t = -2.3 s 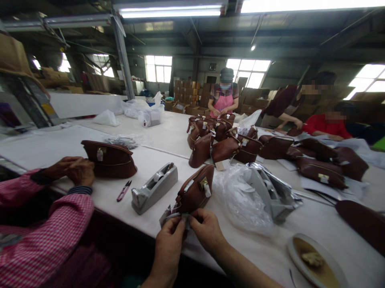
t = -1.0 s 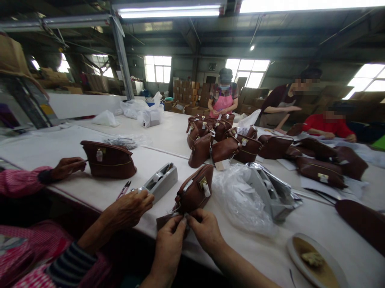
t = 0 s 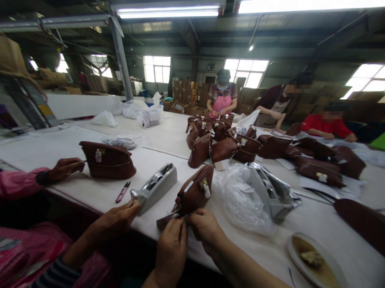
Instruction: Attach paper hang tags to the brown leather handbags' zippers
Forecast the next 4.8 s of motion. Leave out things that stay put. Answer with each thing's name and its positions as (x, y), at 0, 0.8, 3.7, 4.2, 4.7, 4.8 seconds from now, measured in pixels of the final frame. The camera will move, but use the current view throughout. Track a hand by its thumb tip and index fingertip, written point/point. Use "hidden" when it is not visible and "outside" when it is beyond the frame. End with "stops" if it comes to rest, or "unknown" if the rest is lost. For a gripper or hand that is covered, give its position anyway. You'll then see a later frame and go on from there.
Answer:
right hand: (190, 221)/(192, 221) (188, 216)/(190, 224) (292, 214)/(288, 218) (193, 221)/(191, 227) (192, 218)/(189, 224) (191, 217)/(189, 223)

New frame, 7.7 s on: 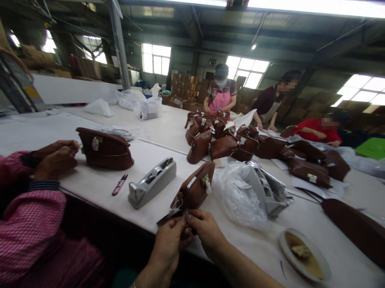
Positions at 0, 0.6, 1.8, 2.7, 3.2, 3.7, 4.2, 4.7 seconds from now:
left hand: (189, 216)/(187, 219) (188, 216)/(186, 217) (189, 218)/(184, 217) (190, 217)/(187, 218) (188, 225)/(187, 223) (185, 225)/(181, 226) (191, 215)/(186, 220) (194, 219)/(188, 221)
right hand: (185, 216)/(182, 221) (185, 218)/(183, 218) (193, 221)/(187, 219) (187, 214)/(187, 223) (187, 211)/(185, 217) (199, 222)/(193, 219) (202, 234)/(194, 230) (203, 239)/(196, 235)

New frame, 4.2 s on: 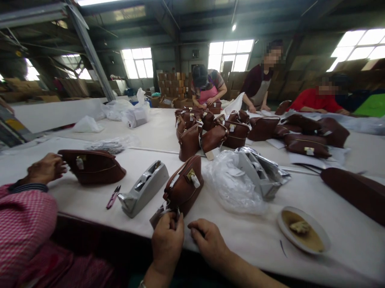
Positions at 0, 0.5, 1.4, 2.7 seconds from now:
left hand: (182, 215)/(178, 221) (184, 218)/(181, 220) (172, 217)/(168, 209) (174, 228)/(174, 226)
right hand: (194, 231)/(187, 229) (196, 236)/(189, 234) (198, 241)/(190, 240) (197, 244)/(188, 243)

